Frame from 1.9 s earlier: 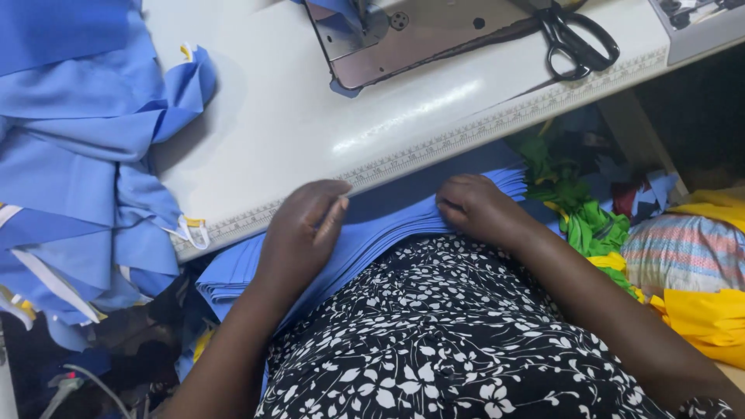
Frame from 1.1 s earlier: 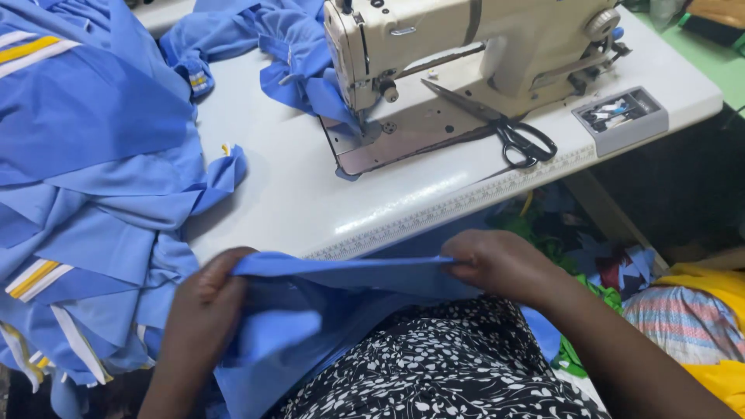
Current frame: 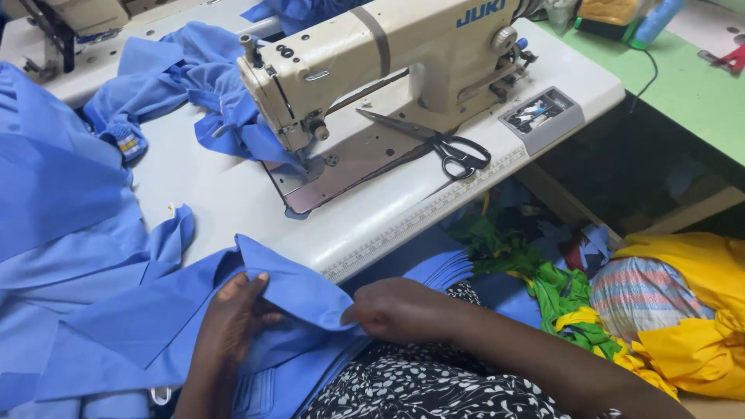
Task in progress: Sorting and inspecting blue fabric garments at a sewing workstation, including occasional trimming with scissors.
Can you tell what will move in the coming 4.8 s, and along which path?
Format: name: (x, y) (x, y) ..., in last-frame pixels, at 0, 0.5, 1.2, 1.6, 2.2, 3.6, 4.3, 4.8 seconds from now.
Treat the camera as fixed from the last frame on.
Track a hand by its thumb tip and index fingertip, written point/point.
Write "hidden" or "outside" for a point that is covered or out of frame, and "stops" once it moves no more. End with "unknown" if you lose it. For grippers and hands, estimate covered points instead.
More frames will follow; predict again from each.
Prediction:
plain blue fabric panel: (221, 297) (211, 328) (260, 319) (210, 310) (83, 389) (260, 290) (237, 317) (237, 317)
blue shorts piece with striped trim: (52, 180) (52, 180) (52, 180) (52, 180) (52, 180) outside hidden (15, 370)
left hand: (265, 275)/(267, 282) (288, 278)/(282, 289) (107, 342)/(162, 364) (126, 354)/(202, 297) outside outside outside outside
right hand: (364, 321)/(343, 326) (346, 320)/(334, 305) (378, 264)/(388, 248) (314, 354)/(304, 288) (418, 345)/(408, 330) (322, 230)/(324, 207) (245, 329)/(225, 225) (334, 315)/(317, 294)

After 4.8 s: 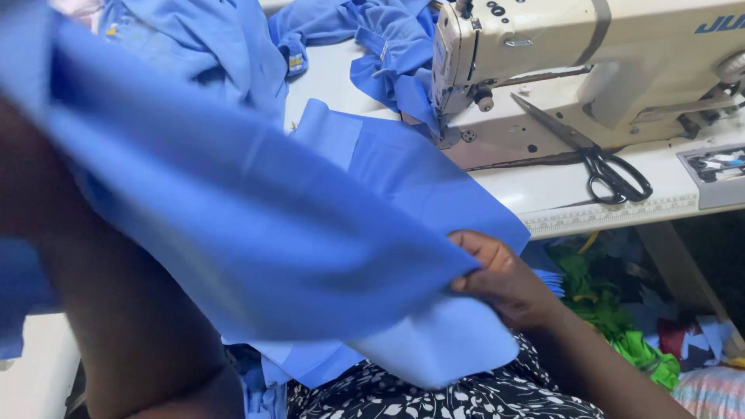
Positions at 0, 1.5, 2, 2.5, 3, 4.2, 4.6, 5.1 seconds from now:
plain blue fabric panel: (425, 186) (425, 186) (448, 272) (445, 274) (433, 273) (429, 266) (489, 204) (445, 224)
blue shorts piece with striped trim: (256, 209) (373, 224) (372, 223) (357, 214) (356, 201) (351, 187) (351, 183) (335, 188)
left hand: (111, 31)/outside (399, 132)/(389, 129) (393, 128)/(384, 126) (430, 156)/(411, 134) (463, 198)/(454, 148) (457, 180)/(457, 139) (445, 202)/(439, 169) (405, 211)/(420, 189)
right hand: (452, 283)/(438, 257) (515, 255)/(515, 262) (523, 240)/(526, 215) (512, 241)/(517, 239) (518, 272)/(512, 278) (663, 116)/(674, 133) (508, 260)/(514, 259) (463, 271)/(459, 265)

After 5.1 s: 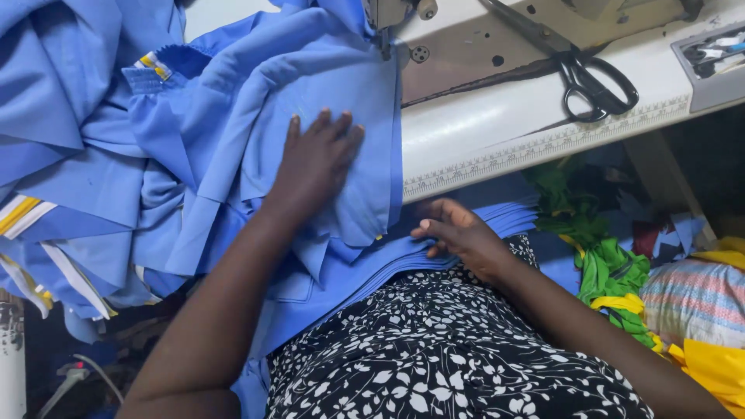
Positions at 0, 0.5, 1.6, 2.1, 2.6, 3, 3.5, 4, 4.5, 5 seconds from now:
plain blue fabric panel: (393, 175) (401, 196) (402, 181) (420, 167) (373, 197) (369, 201) (372, 188) (279, 186) (277, 181) hidden
blue shorts piece with striped trim: (262, 145) (273, 157) (268, 143) (274, 147) (262, 129) (260, 125) (257, 126) (260, 125) (258, 124) (249, 84)
left hand: (350, 161)/(365, 132) (359, 251)/(381, 209) (368, 215)/(389, 198) (385, 216)/(413, 187) (369, 136)/(397, 118) (402, 141)/(395, 134) (389, 132)/(394, 118) (409, 149)/(411, 137) (386, 165)/(408, 133) (378, 90)/(385, 74)
right hand: (422, 223)/(420, 214) (403, 237)/(402, 241) (407, 244)/(397, 227) (430, 224)/(419, 213) (416, 158)/(412, 150) (416, 157)/(412, 146) (409, 164)/(406, 148) (400, 173)/(404, 158) outside outside/(664, 10)

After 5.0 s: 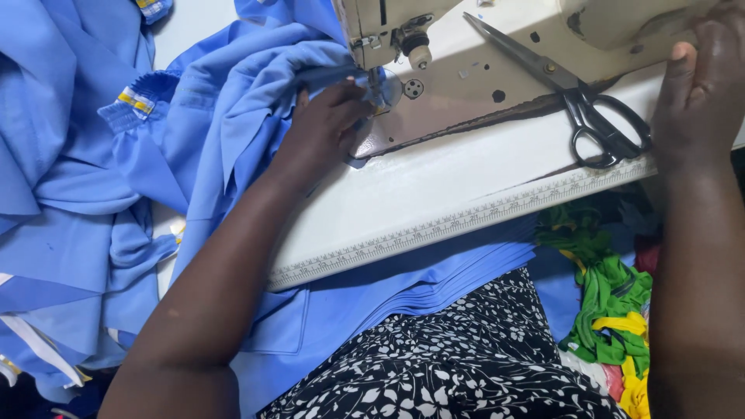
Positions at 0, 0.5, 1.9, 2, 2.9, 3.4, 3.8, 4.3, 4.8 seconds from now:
plain blue fabric panel: hidden hidden (403, 196) (405, 189) (392, 225) (381, 226) (430, 198) stops
blue shorts piece with striped trim: (227, 122) (221, 124) (313, 241) (313, 235) (244, 177) (228, 182) (238, 194) stops
light blue shorts piece with striped trim: hidden hidden outside outside outside outside outside (132, 261) (435, 265)
left hand: (368, 129)/(375, 113) (359, 127)/(373, 109) (327, 235)/(322, 231) (321, 229)/(313, 229) (115, 135)/(116, 112) (327, 199)/(315, 152) outside (285, 376)/(308, 351) (234, 354)/(246, 342)
right hand: (686, 43)/(683, 51) (684, 44)/(682, 45) (371, 265)/(369, 277) (370, 270)/(363, 279) (418, 277)/(418, 281) (439, 275)/(450, 286) (460, 257)/(469, 267) (420, 347)/(411, 288) (521, 246)/(531, 214)

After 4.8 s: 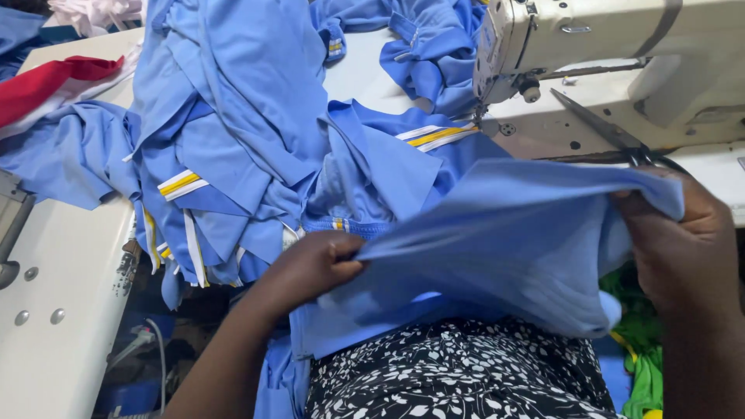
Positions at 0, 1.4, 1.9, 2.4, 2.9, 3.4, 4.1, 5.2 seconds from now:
black-handled scissors: (634, 151) (638, 152) (633, 191) (576, 297) (570, 301) (648, 147) stops
plain blue fabric panel: (466, 157) (466, 157) (466, 157) (466, 157) (466, 157) (466, 157) (466, 157) (517, 145)
light blue shorts piece with striped trim: (524, 239) (488, 265) (493, 269) (491, 272) (493, 278) (490, 271) (485, 253) (483, 274)
small yellow trim scrap: hidden (495, 181) (510, 193) (503, 199) (639, 192) stops
left hand: (359, 266)/(365, 264) (514, 197)/(506, 203) (535, 207)/(524, 204) (530, 212)/(530, 207) (542, 234)/(534, 230) (525, 218)/(513, 214) (552, 167)/(546, 163) (549, 202)/(559, 199)
right hand: (613, 191)/(620, 175) (668, 175)/(678, 154) (637, 239)/(645, 221) (576, 356)/(618, 348) (567, 347)/(588, 352) (581, 209)/(586, 182) (522, 249)/(516, 243) (531, 265)/(544, 229)

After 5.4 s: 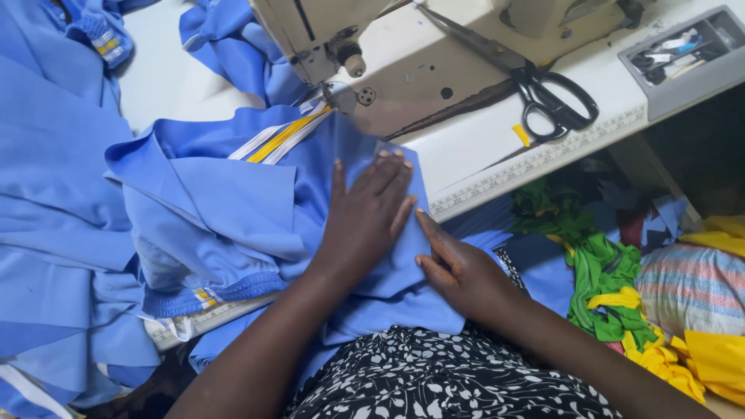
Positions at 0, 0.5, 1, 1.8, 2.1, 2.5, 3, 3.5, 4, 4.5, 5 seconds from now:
plain blue fabric panel: (349, 140) hidden hidden hidden hidden hidden hidden (333, 246) (291, 235) (288, 312) (368, 245)
blue shorts piece with striped trim: (215, 204) (184, 185) (177, 178) (175, 178) (168, 183) (125, 214) stops
light blue shorts piece with striped trim: (384, 279) (356, 252) (355, 249) (353, 247) (353, 251) (340, 241) (266, 295) (233, 308) (216, 358) (198, 375) (273, 288)
left hand: (412, 199)/(411, 169) (354, 160)/(337, 121) (356, 159)/(335, 110) (355, 159)/(347, 111) (346, 159)/(344, 120) (331, 298)/(313, 318) (135, 260)/(104, 250) (216, 324)/(223, 288) (191, 305)/(217, 291) (195, 296)/(221, 286) (356, 341)/(341, 327)
right hand: (421, 264)/(418, 213) (493, 97)/(497, 70) (583, 13)/outside (606, 13)/(621, 20) (612, 10)/(626, 22) (398, 122)/(390, 119) (379, 315)/(382, 310) (367, 238)/(373, 203) (274, 359)/(276, 277) outside (376, 287)/(373, 282)

